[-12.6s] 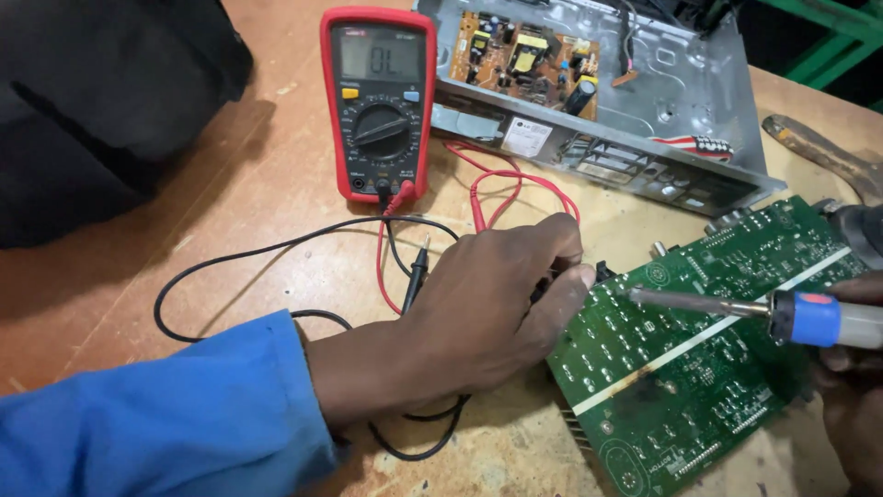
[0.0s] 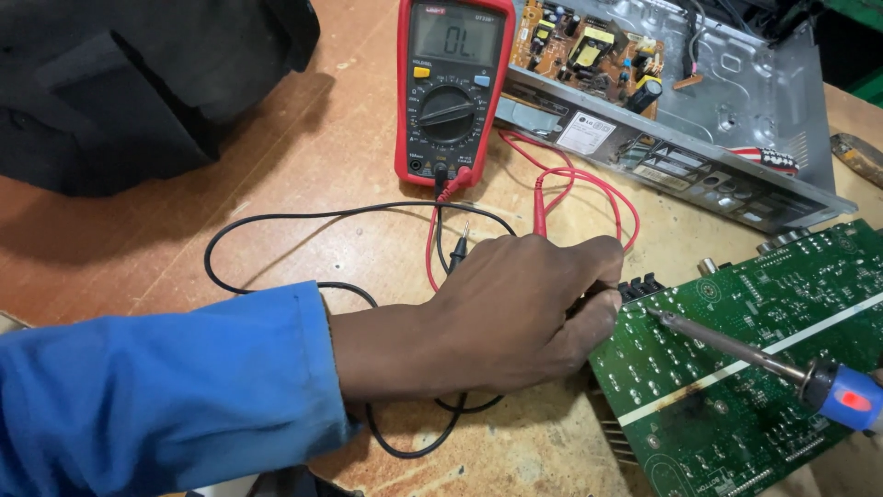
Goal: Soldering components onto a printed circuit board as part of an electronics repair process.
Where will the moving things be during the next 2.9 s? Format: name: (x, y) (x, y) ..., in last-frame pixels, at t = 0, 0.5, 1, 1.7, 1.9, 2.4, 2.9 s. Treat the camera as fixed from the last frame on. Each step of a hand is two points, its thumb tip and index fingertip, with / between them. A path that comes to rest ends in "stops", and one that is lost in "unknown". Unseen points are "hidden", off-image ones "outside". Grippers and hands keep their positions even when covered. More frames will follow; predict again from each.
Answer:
soldering iron with blue collar: hidden hidden (824, 336) (799, 336) (799, 336) (788, 349) (792, 359)
thin solder wire: hidden hidden (575, 307) (575, 319) stops
left hand: (606, 305)/(594, 288) (613, 298)/(596, 290) (607, 318)/(584, 314) (605, 334)/(590, 323) (605, 334)/(588, 321) stops

